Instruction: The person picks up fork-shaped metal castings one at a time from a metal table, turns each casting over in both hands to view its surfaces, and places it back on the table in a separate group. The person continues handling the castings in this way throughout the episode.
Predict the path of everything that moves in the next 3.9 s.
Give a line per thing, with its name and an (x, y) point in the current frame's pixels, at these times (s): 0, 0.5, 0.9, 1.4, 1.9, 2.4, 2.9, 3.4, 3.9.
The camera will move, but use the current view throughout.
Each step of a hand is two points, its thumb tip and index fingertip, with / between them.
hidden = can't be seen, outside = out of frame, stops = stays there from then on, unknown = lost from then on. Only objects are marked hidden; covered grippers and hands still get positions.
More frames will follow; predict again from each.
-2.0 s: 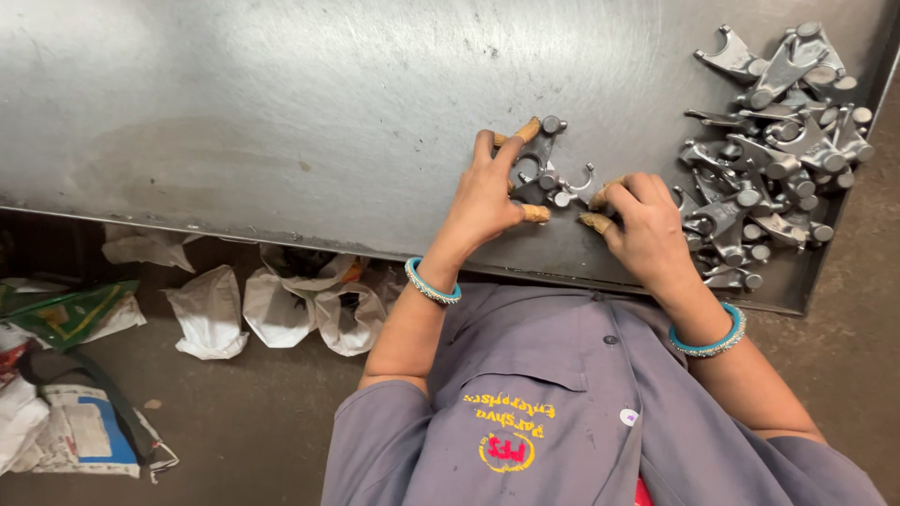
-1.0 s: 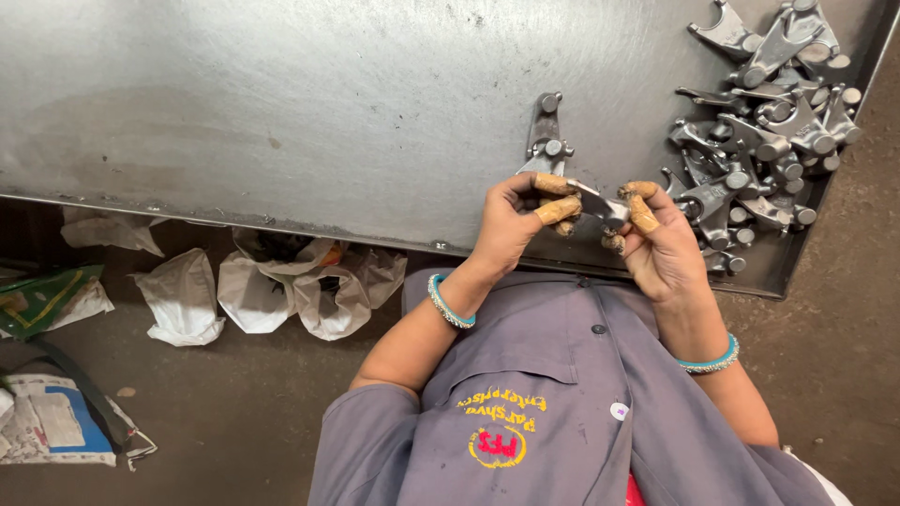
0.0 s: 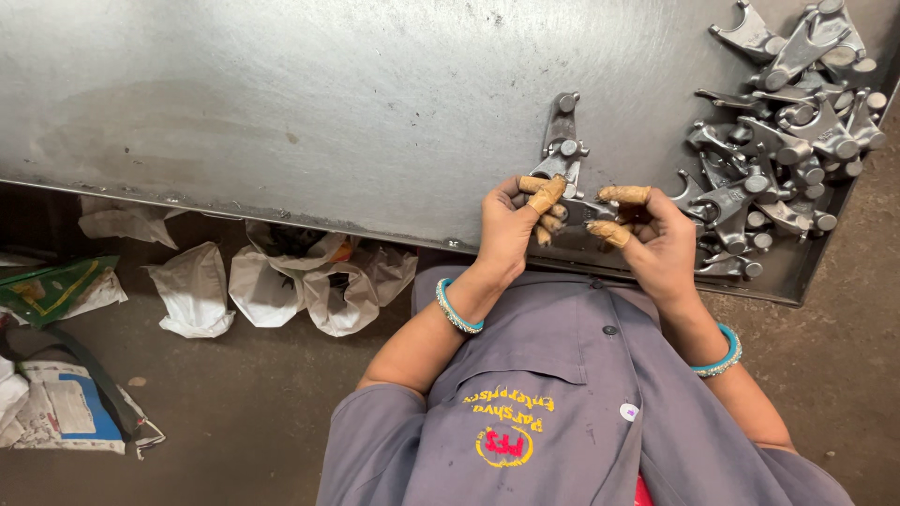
fork-shaped metal casting: (585, 212) (563, 215) (500, 194) (506, 187) (531, 208) (504, 200) (514, 200) (513, 206) (509, 210)
fork-shaped metal casting: (560, 159) (560, 159) (565, 157) (613, 174) (553, 201) (508, 186) (519, 187) (517, 197) (511, 200)
fork-shaped metal casting: (562, 119) (562, 119) (562, 119) (562, 119) (562, 119) (580, 109) (611, 134) (504, 179) (491, 176)
fork-shaped metal casting: (571, 184) (571, 184) (571, 184) (571, 184) (571, 184) (571, 184) (571, 184) (571, 184) (594, 199)
left hand: (554, 186)/(552, 187) (522, 175)/(551, 192) (488, 158)/(513, 171) (492, 152)/(525, 161) (506, 157)/(550, 169) (480, 152)/(520, 160) (497, 152)/(533, 160) (493, 151)/(534, 158) (496, 160)/(527, 165)
right hand: (597, 225)/(609, 194) (590, 220)/(594, 192) (584, 179)/(555, 152) (644, 190)/(634, 162) (594, 170)/(581, 160) (552, 127)/(579, 99) (635, 123)/(630, 97) (576, 179)/(579, 151) (618, 205)/(634, 168)

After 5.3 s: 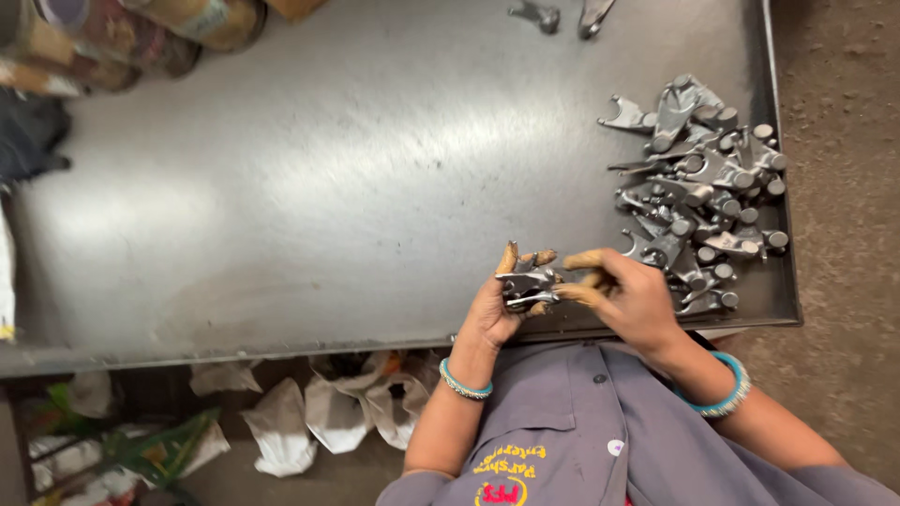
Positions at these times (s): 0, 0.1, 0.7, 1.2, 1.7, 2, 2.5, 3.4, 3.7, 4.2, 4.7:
fork-shaped metal casting: (540, 285) (530, 269) outside hidden hidden hidden hidden hidden hidden hidden hidden
pile of fork-shaped metal castings: (696, 194) (696, 194) (696, 194) (699, 206) (676, 202) (590, 219) (481, 240) (461, 222) (453, 201) (446, 182) (440, 193)
fork-shaped metal casting: hidden hidden hidden hidden hidden hidden hidden hidden (616, 283) (616, 283) (592, 271)
fork-shaped metal casting: hidden hidden hidden hidden hidden hidden (694, 290) (694, 290) (703, 289) (677, 244) (685, 265)
left hand: (507, 244)/(546, 253) (499, 222)/(539, 230) outside (727, 164)/(735, 125) (678, 175)/(683, 129) (589, 187)/(580, 164) (461, 204)/(442, 184) (523, 271)/(438, 197) (490, 253)/(434, 171) (461, 229)/(425, 148) (522, 280)/(510, 261)
right hand: (566, 291)/(573, 262) (596, 282)/(608, 257) (697, 273)/(722, 264) (657, 308)/(729, 225) (653, 288)/(692, 217) (607, 285)/(607, 214) (535, 276)/(519, 205) (593, 266)/(608, 200) (655, 304)/(676, 256) (656, 246)/(660, 235) (585, 271)/(600, 251)

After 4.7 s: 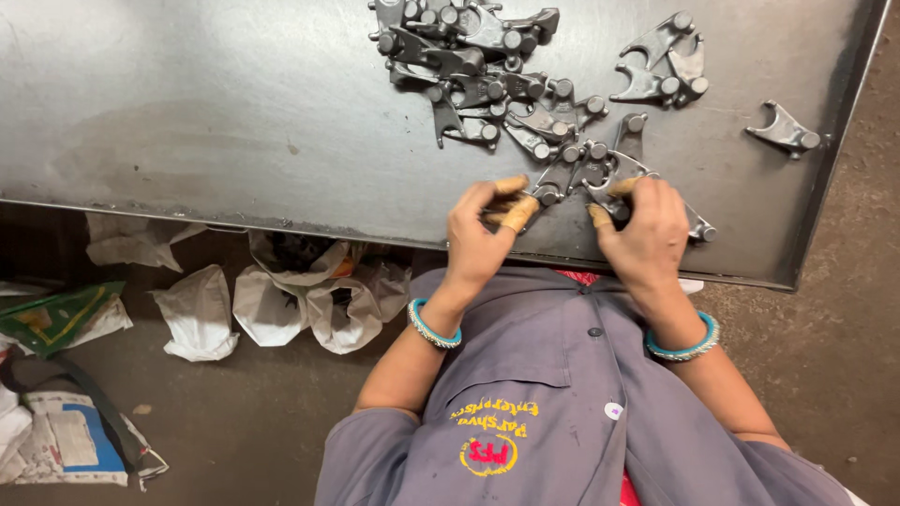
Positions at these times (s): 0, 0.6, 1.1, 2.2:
fork-shaped metal casting: (501, 208) (475, 196) (524, 216) (523, 213)
fork-shaped metal casting: (615, 207) (579, 216) (576, 230) (659, 192)
left hand: (528, 203)/(521, 179) (503, 198)/(503, 186) (536, 223)/(522, 195) (545, 218)/(543, 206)
right hand: (590, 209)/(616, 191) (575, 220)/(589, 193) (581, 252)/(599, 234) (673, 198)/(648, 192)

